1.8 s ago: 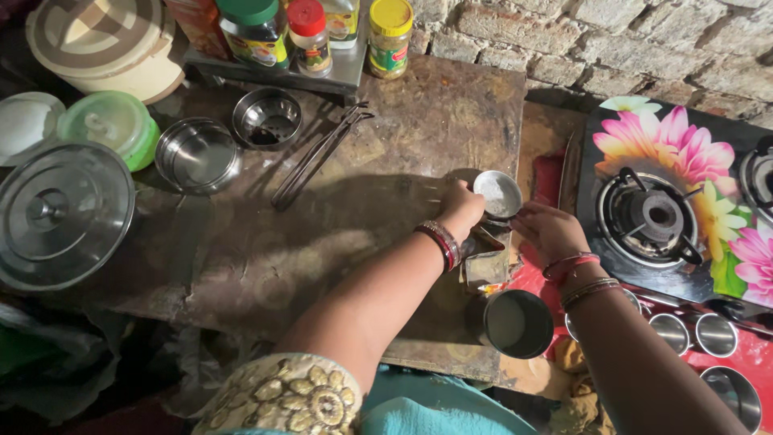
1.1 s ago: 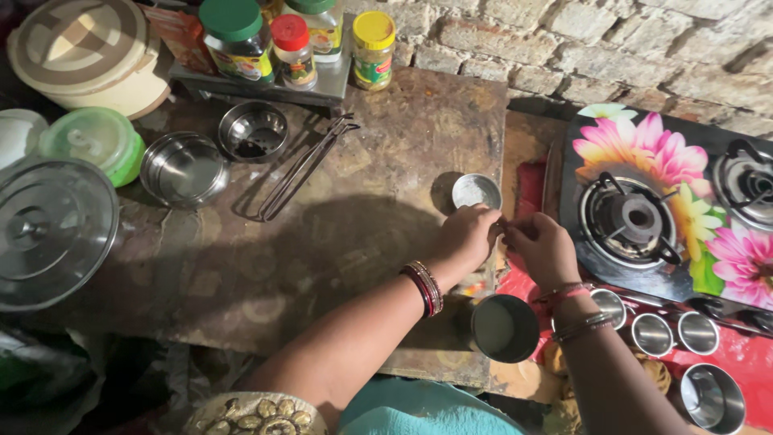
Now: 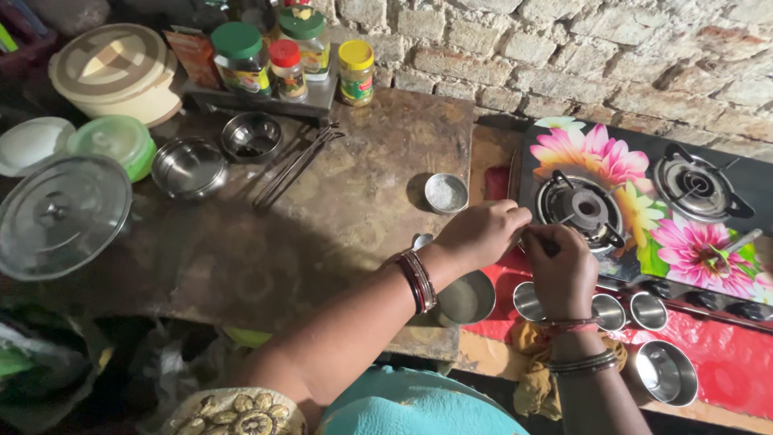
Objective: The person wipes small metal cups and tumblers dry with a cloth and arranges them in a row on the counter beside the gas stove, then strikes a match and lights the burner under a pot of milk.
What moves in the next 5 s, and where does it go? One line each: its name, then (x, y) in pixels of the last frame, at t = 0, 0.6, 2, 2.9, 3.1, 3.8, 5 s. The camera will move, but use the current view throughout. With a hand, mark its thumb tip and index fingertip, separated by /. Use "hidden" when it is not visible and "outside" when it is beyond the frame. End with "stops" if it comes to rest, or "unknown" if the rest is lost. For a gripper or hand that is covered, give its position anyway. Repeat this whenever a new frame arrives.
long yellow sachet packet: (522, 243) (530, 257) (519, 257) (531, 278) (530, 278) (529, 263) (532, 263)
left hand: (518, 230)/(518, 226) (536, 246)/(536, 244) (544, 236)/(545, 238) (545, 239)/(541, 243) (545, 238)/(543, 243) (553, 240)/(550, 244) (551, 250)/(553, 249)
right hand: (527, 236)/(534, 230) (541, 252)/(538, 245) (548, 250)/(554, 243) (545, 254)/(553, 252) (547, 254)/(554, 254) (559, 251)/(561, 248) (572, 252)/(570, 245)

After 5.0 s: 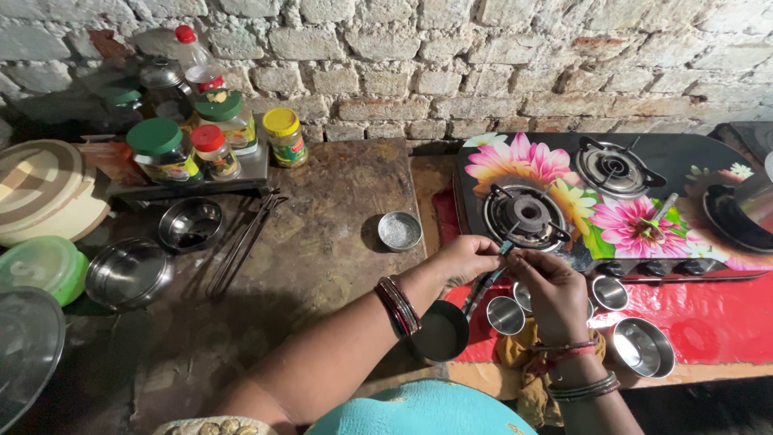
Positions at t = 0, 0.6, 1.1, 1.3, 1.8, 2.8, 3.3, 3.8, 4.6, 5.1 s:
long yellow sachet packet: (489, 278) (491, 287) (487, 282) (487, 282) (500, 285) (488, 299) (480, 302) (478, 285) (485, 257) (492, 268)
small steel spoon: (387, 286) (387, 286) (387, 286) (387, 286) (387, 286) hidden hidden (444, 251) (465, 264) (469, 271)
left hand: (503, 261)/(505, 259) (496, 241)/(500, 242) (492, 246)/(502, 248) (496, 245)/(508, 247) (501, 261)/(525, 255) (394, 283)/(385, 261) (401, 274)/(400, 265) (448, 252)/(447, 245) (481, 279)/(491, 269) (478, 282)/(489, 276)
right hand: (518, 262)/(515, 255) (530, 248)/(523, 247) (510, 261)/(496, 254) (511, 269)/(495, 257) (519, 270)/(501, 259) (500, 273)/(491, 271) (490, 277)/(484, 276) (487, 275)/(478, 275) (492, 277)/(490, 271) (505, 276)/(508, 268)

